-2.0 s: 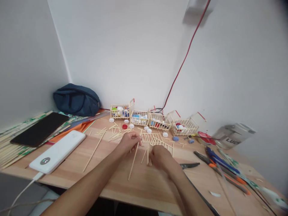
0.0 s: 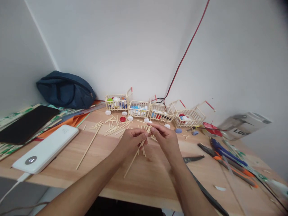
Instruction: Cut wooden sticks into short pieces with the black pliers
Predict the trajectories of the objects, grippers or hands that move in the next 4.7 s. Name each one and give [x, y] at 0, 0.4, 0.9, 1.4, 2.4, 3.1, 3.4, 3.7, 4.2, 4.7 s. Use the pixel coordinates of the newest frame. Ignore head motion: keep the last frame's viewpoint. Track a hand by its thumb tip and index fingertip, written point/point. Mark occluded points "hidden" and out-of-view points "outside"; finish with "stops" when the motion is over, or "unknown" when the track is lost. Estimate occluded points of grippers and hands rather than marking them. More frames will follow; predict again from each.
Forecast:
long wooden stick: [136, 154] [136, 150] [146, 143] [147, 136] [144, 129] [144, 131] [142, 130] [141, 131] [136, 145] [137, 144]
short wooden stick: [147, 133] [148, 137] [156, 133] [153, 132] [154, 143] [146, 156] stops
black pliers: [186, 163] [186, 163] [186, 163] [186, 163] [186, 163] [184, 167] [186, 168] [227, 163] [183, 139] [173, 139]
left hand: [149, 134]/[148, 142] [150, 134]/[150, 143] [149, 138]/[149, 141] [144, 139]/[146, 141] [143, 133]/[142, 139] [141, 135]/[143, 136] [140, 135]/[138, 135] [140, 132]/[137, 135] [145, 134]/[142, 135] [144, 131]/[141, 135]
right hand: [152, 129]/[149, 124] [155, 127]/[154, 129] [162, 124]/[161, 126] [161, 125]/[159, 126] [157, 131]/[156, 133] [194, 182]/[200, 184] [199, 188]/[200, 187] [225, 182]/[218, 174] [178, 151]/[168, 138] [163, 142]/[155, 128]

